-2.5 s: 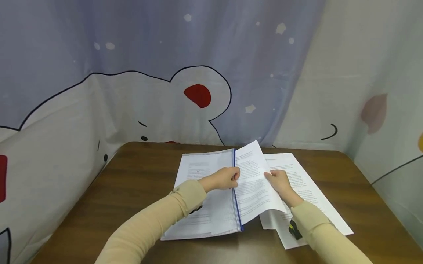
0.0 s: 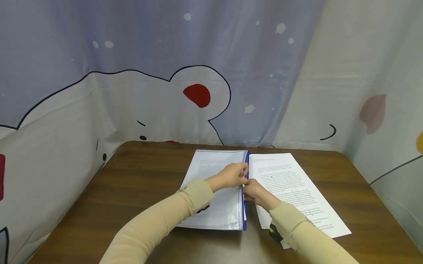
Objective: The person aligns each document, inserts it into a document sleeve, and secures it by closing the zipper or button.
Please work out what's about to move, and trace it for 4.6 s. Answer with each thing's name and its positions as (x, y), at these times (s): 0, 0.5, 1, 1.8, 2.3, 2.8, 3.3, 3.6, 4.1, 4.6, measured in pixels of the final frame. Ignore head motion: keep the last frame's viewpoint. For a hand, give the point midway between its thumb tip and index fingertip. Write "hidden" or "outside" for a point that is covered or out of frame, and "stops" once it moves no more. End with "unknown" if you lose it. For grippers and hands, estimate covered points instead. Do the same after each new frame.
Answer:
clear document sleeve with blue zipper: (216, 189) (213, 188) (210, 186) (206, 189) stops
printed white paper sheet: (218, 190) (214, 189) (211, 189) (206, 189) stops
printed white paper sheet: (293, 196) (293, 196) (293, 196) (293, 196) (293, 196) (293, 196) (293, 196) (296, 199) (294, 198) (282, 180)
left hand: (243, 177) (238, 175) (236, 174) (235, 188) (241, 192) (261, 179) (255, 176) (261, 181) (261, 179) (252, 171)

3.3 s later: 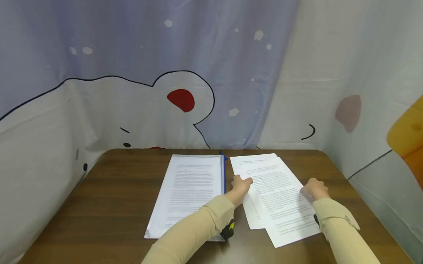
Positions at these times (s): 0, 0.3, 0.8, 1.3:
printed white paper sheet: (280, 197) (281, 198) (279, 197) (267, 181)
right hand: (302, 189) (298, 189) (293, 187) (287, 172)

